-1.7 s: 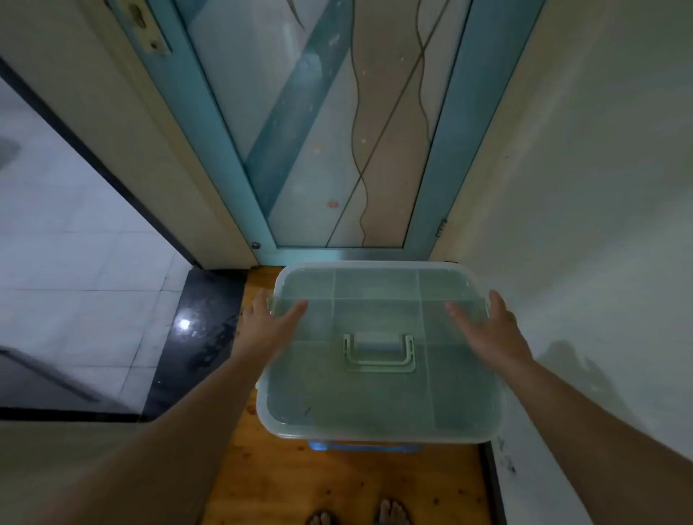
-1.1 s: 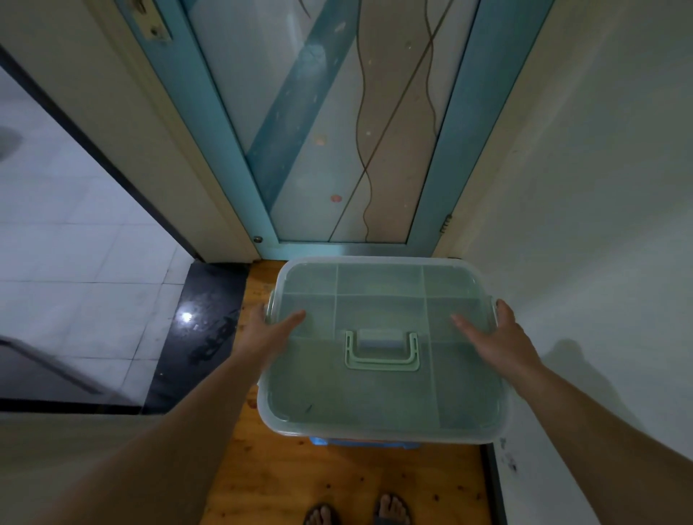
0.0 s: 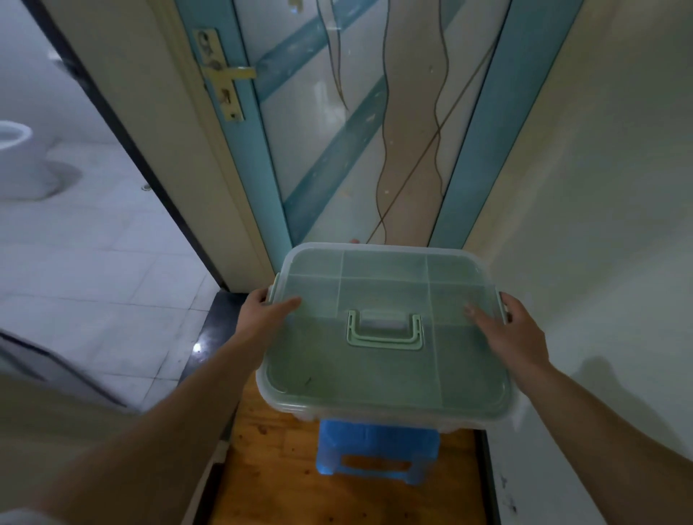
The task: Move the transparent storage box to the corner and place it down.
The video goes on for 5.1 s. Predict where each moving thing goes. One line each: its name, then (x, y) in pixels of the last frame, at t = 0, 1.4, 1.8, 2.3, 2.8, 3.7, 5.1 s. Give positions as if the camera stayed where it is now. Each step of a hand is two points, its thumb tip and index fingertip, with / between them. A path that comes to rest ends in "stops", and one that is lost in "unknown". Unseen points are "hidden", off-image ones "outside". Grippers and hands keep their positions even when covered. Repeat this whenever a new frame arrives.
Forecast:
transparent storage box with green handle: (384, 330) (331, 420) (293, 487) outside outside hidden hidden
left hand: (300, 297)/(281, 291) (157, 422)/(133, 402) outside outside unknown
right hand: (466, 302)/(487, 291) (437, 323)/(462, 284) (381, 355)/(403, 309) (267, 453)/(297, 380) outside unknown

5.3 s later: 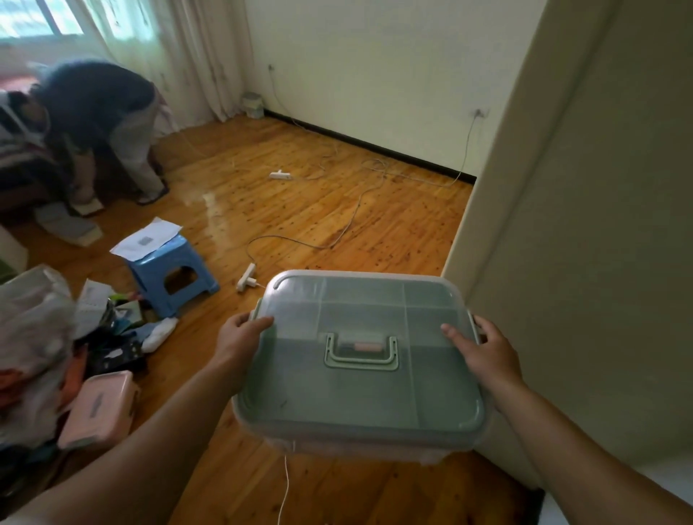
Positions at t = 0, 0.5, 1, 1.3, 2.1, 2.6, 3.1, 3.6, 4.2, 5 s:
transparent storage box with green handle: (363, 355) (345, 310) (332, 250) (334, 224) (372, 176) (390, 154) (399, 134) (416, 126) (448, 116) (469, 104)
left hand: (272, 314)/(257, 312) (266, 279)/(252, 281) (270, 219)/(260, 224) (278, 193)/(269, 198) (328, 151)/(322, 159) (351, 132)/(348, 139) (368, 113)/(366, 120) (390, 107)/(387, 112) (422, 99)/(419, 105) (447, 90)/(443, 95)
right hand: (444, 323)/(469, 314) (413, 278)/(436, 273) (390, 226)/(413, 227) (389, 204)/(411, 208) (418, 155)/(432, 164) (436, 136)/(445, 145) (442, 120)/(450, 129) (459, 113)/(465, 122) (488, 103)/(493, 112) (502, 94)/(509, 101)

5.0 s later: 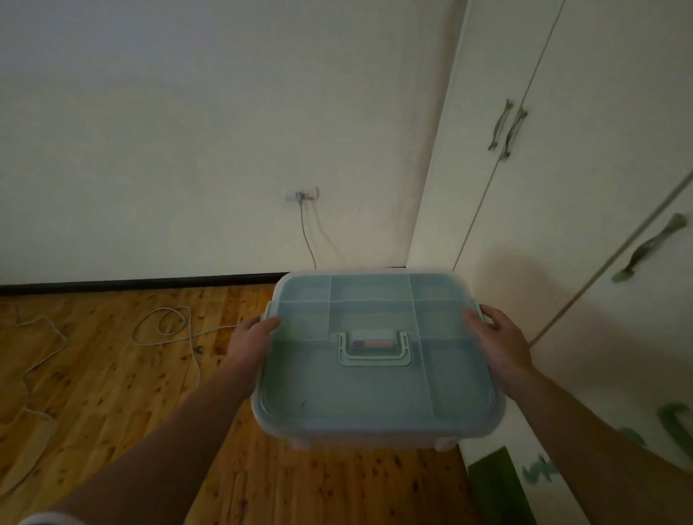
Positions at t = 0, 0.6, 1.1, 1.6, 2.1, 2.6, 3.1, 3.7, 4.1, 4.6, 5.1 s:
transparent storage box with green handle: (376, 352) (385, 254) (378, 218) (369, 197) (372, 198) (369, 212) (369, 231) (367, 255) (364, 262) (365, 267) (364, 273)
left hand: (276, 317)/(267, 317) (311, 233)/(303, 238) (318, 203)/(307, 207) (320, 184)/(309, 186) (324, 182)/(316, 189) (324, 198)/(324, 205) (327, 218)/(325, 228) (329, 243)/(329, 250) (328, 250)/(330, 259) (332, 255)/(339, 257) (332, 261)/(337, 266)
right hand: (465, 308)/(475, 304) (446, 218)/(453, 220) (430, 188)/(437, 191) (415, 173)/(423, 177) (412, 178)/(418, 180) (406, 193)/(410, 195) (402, 212)/(407, 214) (398, 238)/(404, 240) (392, 244)/(398, 251) (393, 253)/(397, 258) (390, 259)/(394, 264)

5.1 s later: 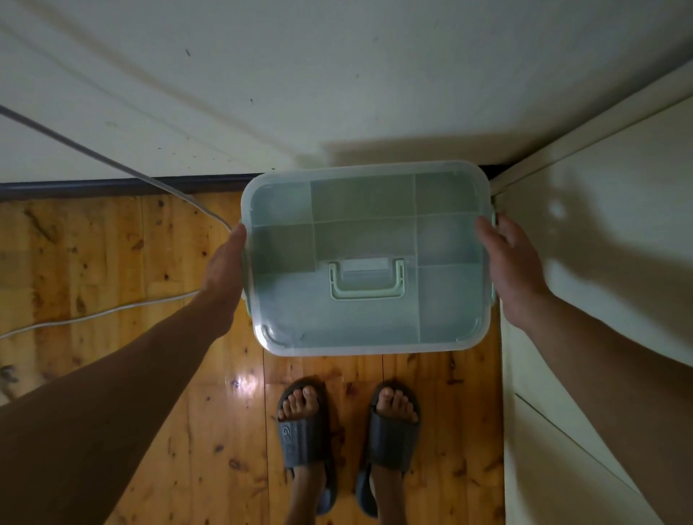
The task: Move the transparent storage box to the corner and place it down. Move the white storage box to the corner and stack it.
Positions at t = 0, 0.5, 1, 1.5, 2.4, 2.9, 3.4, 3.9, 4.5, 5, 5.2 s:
left hand: (239, 223)/(266, 237) (247, 220)/(272, 233) (249, 223)/(274, 231) (251, 226)/(276, 238) (280, 214)/(271, 202) (261, 209)/(249, 177) unknown
right hand: (478, 217)/(483, 214) (472, 211)/(480, 207) (465, 217)/(482, 208) (451, 226)/(457, 218) (437, 212)/(469, 180) (520, 187)/(541, 139) unknown

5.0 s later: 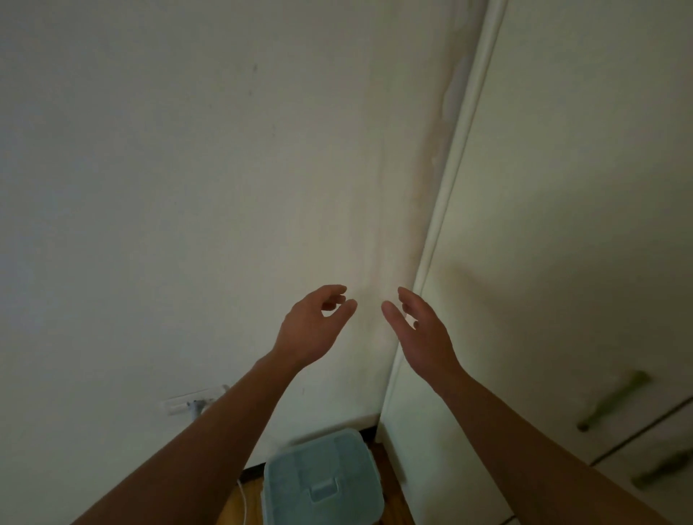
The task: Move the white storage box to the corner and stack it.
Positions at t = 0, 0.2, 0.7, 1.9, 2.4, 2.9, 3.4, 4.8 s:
left hand: (352, 300)/(345, 288) (377, 298)/(372, 286) (466, 341)/(452, 320) unknown
right hand: (386, 302)/(397, 284) (414, 306)/(421, 284) (518, 357)/(513, 319) unknown

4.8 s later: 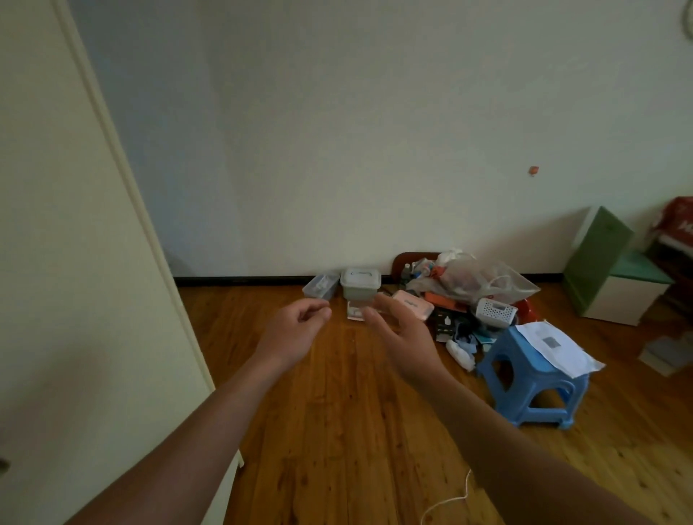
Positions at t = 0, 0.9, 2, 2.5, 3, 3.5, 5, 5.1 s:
left hand: (329, 306)/(331, 298) (359, 221)/(359, 221) (368, 172)/(369, 174) (371, 173)/(372, 174) (356, 172)/(357, 174) (350, 185)/(351, 186) (354, 257)/(347, 252) (354, 260)/(347, 256)
right hand: (364, 308)/(370, 288) (382, 217)/(385, 214) (388, 170)/(391, 170) (389, 171)/(390, 173) (372, 169)/(374, 171) (368, 181)/(370, 185) (371, 252)/(379, 255) (371, 256)/(380, 259)

